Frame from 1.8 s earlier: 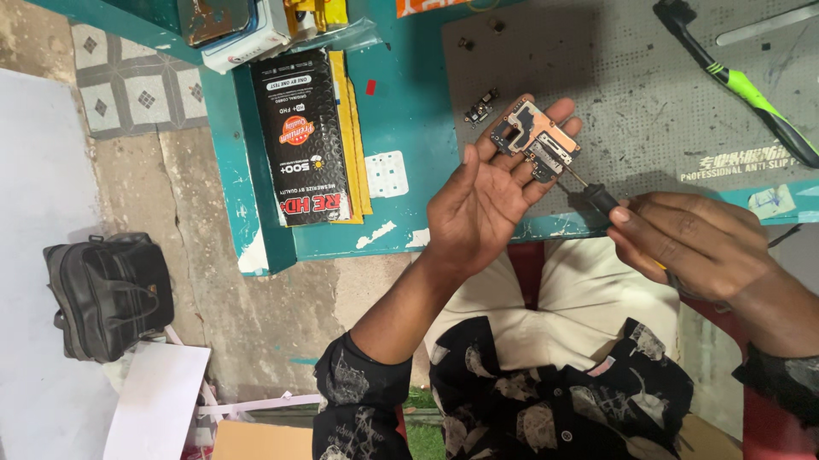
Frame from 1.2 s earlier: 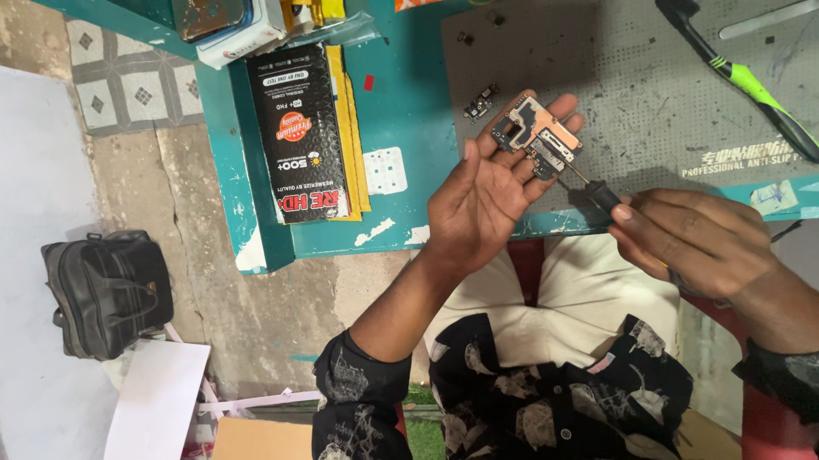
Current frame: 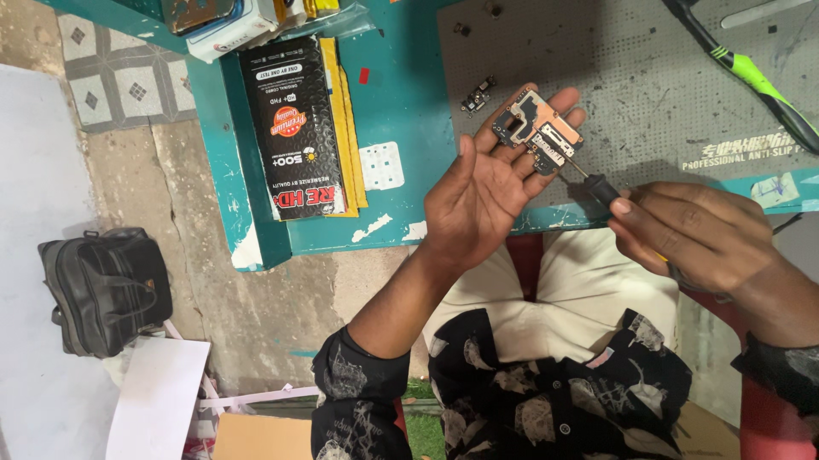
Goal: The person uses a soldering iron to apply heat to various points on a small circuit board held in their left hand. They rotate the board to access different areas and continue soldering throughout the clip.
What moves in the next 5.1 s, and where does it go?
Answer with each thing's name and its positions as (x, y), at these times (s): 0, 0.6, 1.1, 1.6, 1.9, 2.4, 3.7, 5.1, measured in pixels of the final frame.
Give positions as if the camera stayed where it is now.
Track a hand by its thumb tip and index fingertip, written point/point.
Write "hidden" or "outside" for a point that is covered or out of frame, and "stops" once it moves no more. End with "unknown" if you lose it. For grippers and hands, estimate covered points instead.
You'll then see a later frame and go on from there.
phone motherboard with copper shielding: (537, 129) (536, 132) (542, 136) (538, 135) (538, 136) (535, 133) (533, 141) (531, 154)
left hand: (464, 133)/(533, 93) (464, 135)/(531, 90) (468, 137)/(539, 103) (464, 136)/(536, 94) (463, 133)/(535, 101) (512, 156)/(529, 91) (536, 166)/(529, 104) (542, 172)/(533, 108)
right hand: (622, 218)/(615, 206) (618, 222)/(612, 207) (627, 218)/(614, 206) (626, 223)/(623, 204) (631, 215)/(626, 196) (628, 217)/(625, 199) (628, 224)/(623, 204) (649, 222)/(629, 216)

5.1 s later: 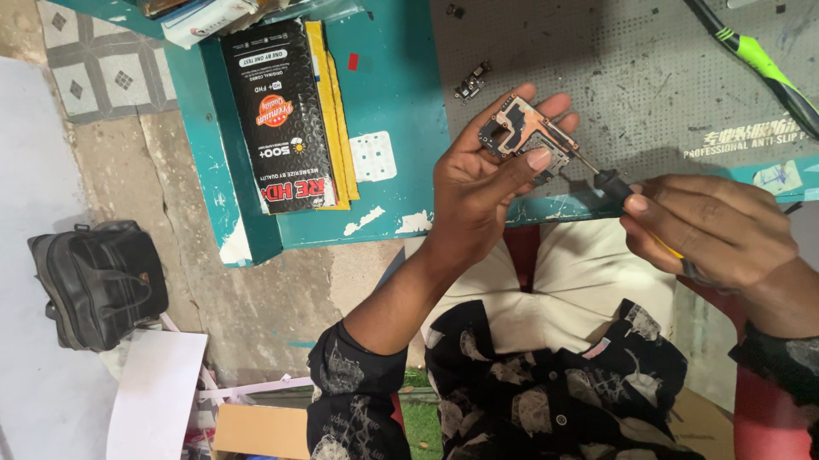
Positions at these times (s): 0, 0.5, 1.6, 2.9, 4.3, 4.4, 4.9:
left hand: (540, 157)/(531, 87) (536, 153)/(531, 85) (531, 150)/(532, 90) (525, 146)/(524, 78) stops
right hand: (652, 206)/(631, 201) (662, 199)/(638, 195) (658, 195)/(639, 195) (640, 206)/(638, 192) stops

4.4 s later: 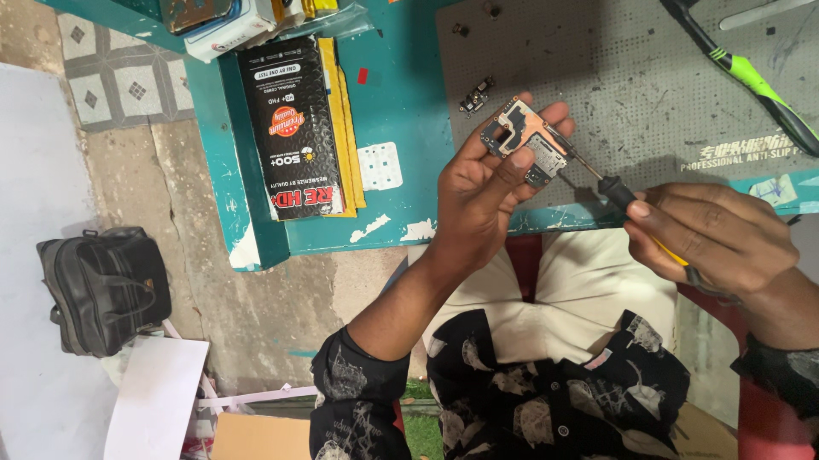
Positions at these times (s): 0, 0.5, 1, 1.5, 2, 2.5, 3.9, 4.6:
phone motherboard with copper shielding: (527, 141) (529, 139) (529, 139) (533, 139) (572, 49) stops
small black circuit board: (476, 96) (476, 96) (476, 96) (476, 96) (474, 99) (472, 102) (559, 149) (577, 148)
yellow and black soldering iron: (622, 198) (622, 196) (620, 195) (725, 163) (742, 135) (726, 140) (633, 200) (700, 154)
left hand: (524, 154)/(530, 100) (526, 156)/(533, 101) (525, 155)/(531, 102) (537, 145)/(537, 108) (487, 46)/(495, 12) (477, 114)/(468, 94) (554, 168)/(564, 143) (550, 181)/(561, 153)
right hand: (632, 217)/(631, 202) (632, 218)/(631, 201) (633, 221)/(630, 203) (730, 210)/(741, 180) (767, 180)/(771, 136) (749, 177)/(755, 139) (662, 216)/(658, 209) (715, 190)/(724, 161)

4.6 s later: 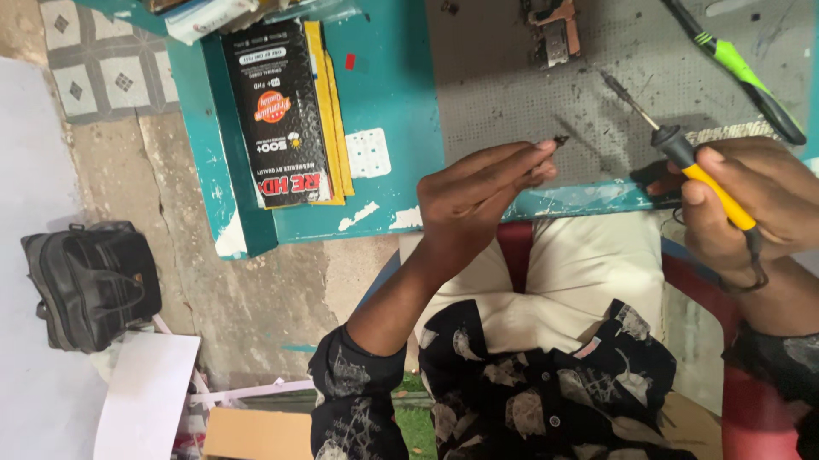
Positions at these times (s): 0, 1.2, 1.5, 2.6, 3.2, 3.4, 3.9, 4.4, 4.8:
small black circuit board: (557, 142) (552, 148) (557, 156) (546, 155) stops
yellow and black soldering iron: (676, 147) (620, 195) (618, 198) stops
left hand: (532, 175)/(542, 147) (533, 164)/(543, 134) (537, 173)/(542, 140) (523, 172)/(534, 137) (516, 170)/(531, 135) stops
right hand: (690, 181)/(698, 153) (627, 212)/(635, 201) (626, 213)/(631, 203) stops

